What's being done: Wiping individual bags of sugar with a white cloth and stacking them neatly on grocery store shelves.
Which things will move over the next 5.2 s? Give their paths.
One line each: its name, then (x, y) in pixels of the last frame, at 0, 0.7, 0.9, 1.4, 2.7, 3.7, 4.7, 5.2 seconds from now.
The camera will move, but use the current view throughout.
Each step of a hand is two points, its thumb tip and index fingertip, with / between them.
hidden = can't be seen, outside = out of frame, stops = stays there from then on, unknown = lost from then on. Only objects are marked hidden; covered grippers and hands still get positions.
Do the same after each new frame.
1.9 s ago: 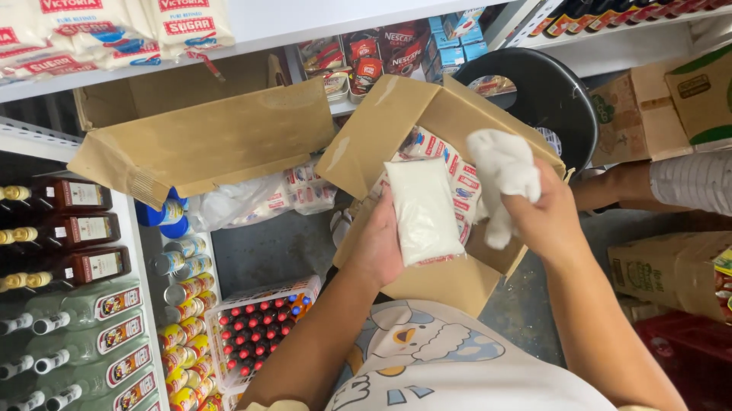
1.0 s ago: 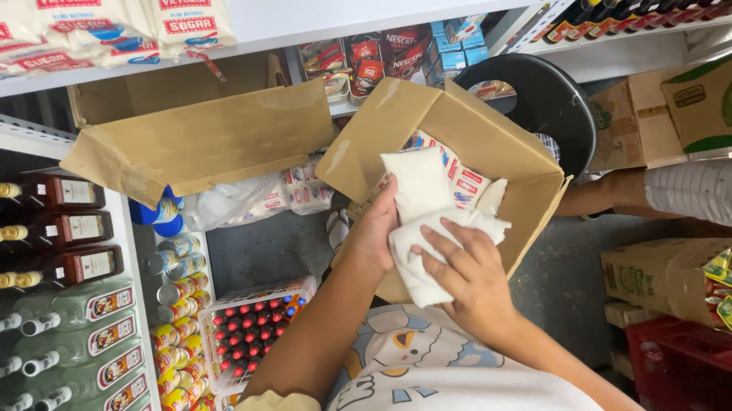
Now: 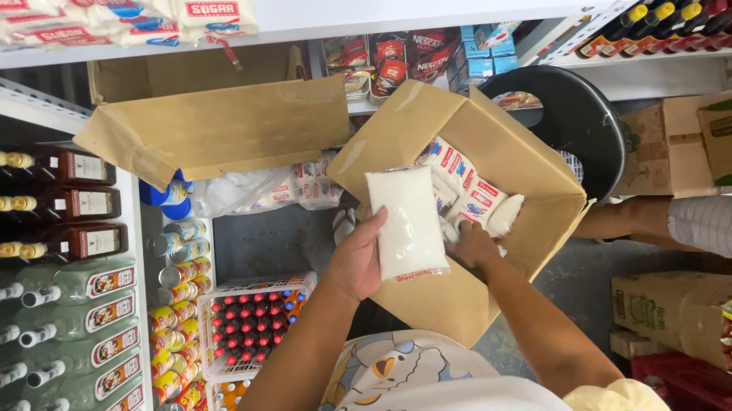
white cloth: (454, 232) (454, 248) (454, 256) (454, 256) hidden hidden (456, 239) (468, 185)
Victoria sugar bag: (407, 223) (428, 202) (431, 196) (394, 177) outside outside stops
left hand: (382, 209)/(410, 199) (404, 210)/(407, 179) (391, 206)/(397, 178) (370, 214)/(370, 209) (250, 108)/(150, 74) (286, 127)/(241, 63) (433, 196)/(441, 179) (428, 186)/(431, 174)
right hand: (441, 243)/(461, 229) (431, 201)/(425, 178) (441, 192)/(429, 181) (405, 161)/(390, 157) outside (280, 47)/outside (440, 247)/(463, 224) (477, 175)/(475, 171)

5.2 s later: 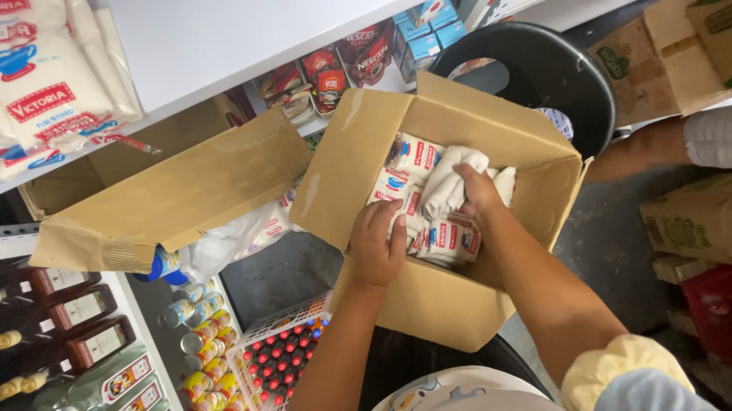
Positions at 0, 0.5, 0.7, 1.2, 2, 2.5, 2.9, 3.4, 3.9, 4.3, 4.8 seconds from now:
white cloth: (450, 180) (434, 173) (430, 168) (498, 219) (516, 287) (416, 284) (429, 327) (489, 316) (499, 316) (483, 348) (524, 275)
Victoria sugar bag: hidden hidden hidden (453, 177) (411, 239) (423, 262) (412, 232) (420, 241) (444, 243) (439, 252) (427, 257)
left hand: (399, 217)/(399, 202) (413, 228)/(406, 207) (417, 228)/(407, 207) (385, 211)/(387, 194) (361, 220)/(406, 197) (376, 224)/(418, 207) (362, 223)/(417, 210) (367, 226)/(421, 202) (381, 237)/(410, 213) (382, 240)/(426, 209) (380, 236)/(426, 216)
right hand: (455, 165)/(453, 160) (435, 152)/(430, 159) (433, 149)/(429, 151) (499, 195)/(494, 172) (516, 272)/(519, 228) (443, 262)/(402, 229) (449, 325)/(409, 297) (480, 294)/(484, 263) (479, 282)/(493, 240) (484, 282)/(474, 246) (528, 236)/(542, 193)

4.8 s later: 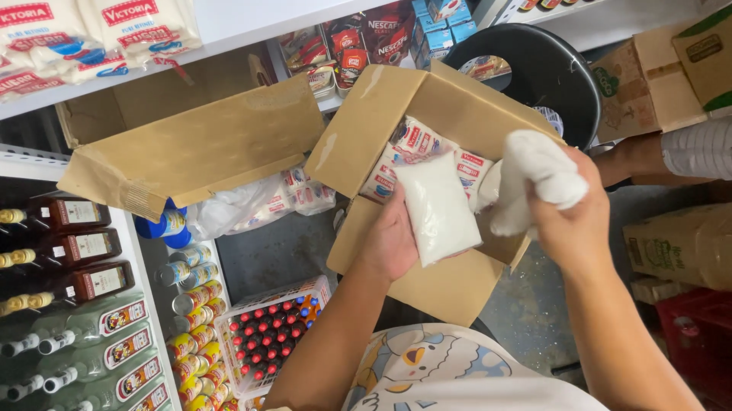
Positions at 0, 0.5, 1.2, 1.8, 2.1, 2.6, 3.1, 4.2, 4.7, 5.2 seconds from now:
white cloth: (532, 177) (443, 214) (469, 203) (456, 223) (428, 221) stops
Victoria sugar bag: (437, 208) (423, 190) (400, 194) (397, 207) (394, 199) (385, 174) (265, 79) (149, 52) (148, 47) (109, 12)
left hand: (396, 183)/(439, 172) (388, 186)/(425, 177) (391, 185)/(387, 163) (388, 202)/(384, 178) (383, 191)/(382, 163) (361, 204)/(331, 184) (238, 155)/(242, 135) (233, 131)/(152, 76) (230, 137)/(159, 77) (314, 161)/(264, 120)
right hand: (532, 188)/(547, 150) (444, 256)/(418, 217) (468, 206)/(477, 181) (448, 215)/(461, 201) (425, 197)/(415, 170) (394, 155)/(375, 156) (257, 29)/(245, 7) outside (128, 14)/outside (392, 120)/(388, 99)

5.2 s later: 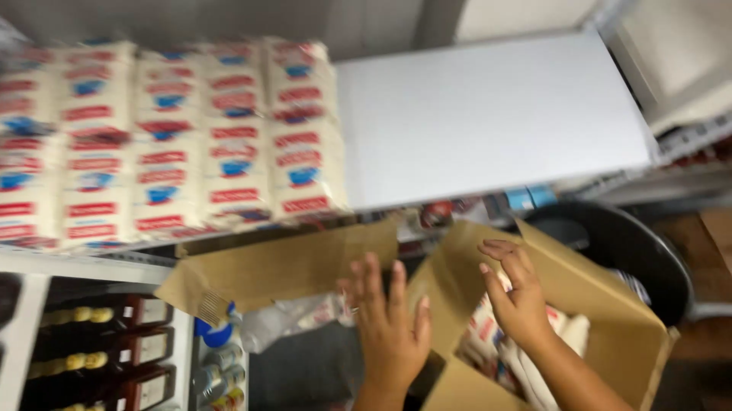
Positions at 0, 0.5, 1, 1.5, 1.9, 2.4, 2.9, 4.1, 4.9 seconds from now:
white cloth: (528, 371) (522, 361) (503, 332) (464, 299) (461, 306) (481, 303) (576, 376) (525, 399) (594, 390)
Victoria sugar bag: hidden hidden hidden hidden hidden hidden (518, 343) (507, 336) (548, 362)
left hand: (425, 299)/(397, 264) (493, 320)/(497, 308) (464, 312)/(473, 298) (475, 320)/(478, 305) (478, 321)/(480, 308) (475, 322)/(476, 307) (459, 313)/(483, 295) (464, 339)/(501, 338) (553, 384)/(532, 324)
right hand: (485, 268)/(483, 250) (511, 360)/(528, 326) (498, 322)/(500, 308) (447, 292)/(451, 309) (454, 290)/(447, 295) (474, 297)/(471, 296) (574, 359)/(548, 330) outside/(510, 377) (551, 395)/(550, 347)

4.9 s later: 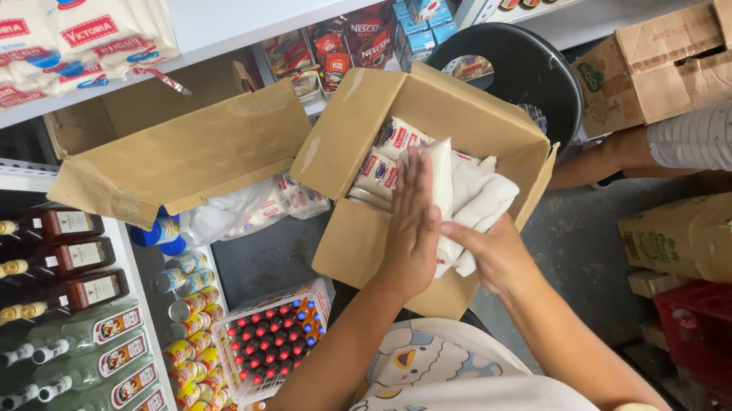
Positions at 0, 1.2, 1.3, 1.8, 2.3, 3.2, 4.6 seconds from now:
white cloth: (478, 208) (411, 192) (408, 211) (420, 269) (452, 197) (448, 227) (448, 227)
Victoria sugar bag: (440, 194) (416, 225) (399, 190) (392, 198) (374, 203) (370, 164) (244, 26)
left hand: (434, 208)/(422, 156) (371, 188)/(407, 173) (357, 185)/(399, 172) (347, 186)/(377, 165) (336, 194)/(360, 174) (378, 200)/(349, 163) (263, 81)/(195, 54)
right hand: (446, 226)/(451, 183) (420, 212)/(387, 179) (425, 232)/(387, 198) (428, 290)/(403, 263) (450, 211)/(461, 184) (373, 172)/(363, 153) outside

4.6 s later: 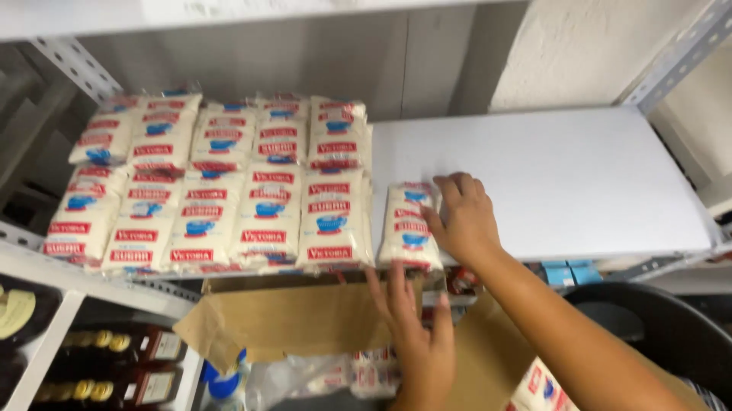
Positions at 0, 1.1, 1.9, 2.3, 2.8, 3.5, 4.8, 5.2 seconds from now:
Victoria sugar bag: (411, 225) (396, 134) (387, 127) (389, 140) (385, 145) (385, 145) hidden hidden
Victoria sugar bag: hidden hidden hidden hidden hidden hidden (539, 396) (529, 408)
left hand: (442, 297)/(394, 261) (442, 202)/(394, 162) (439, 192)/(392, 152) (434, 209)/(401, 172) (514, 351)/(503, 311) (524, 385)/(526, 373) (506, 355)/(522, 358) (512, 367)/(544, 377)
right hand: (428, 210)/(437, 180) (410, 140)/(402, 116) (392, 134)/(391, 108) (415, 183)/(411, 153) (520, 338)/(508, 310) outside outside/(581, 403) outside/(615, 391)

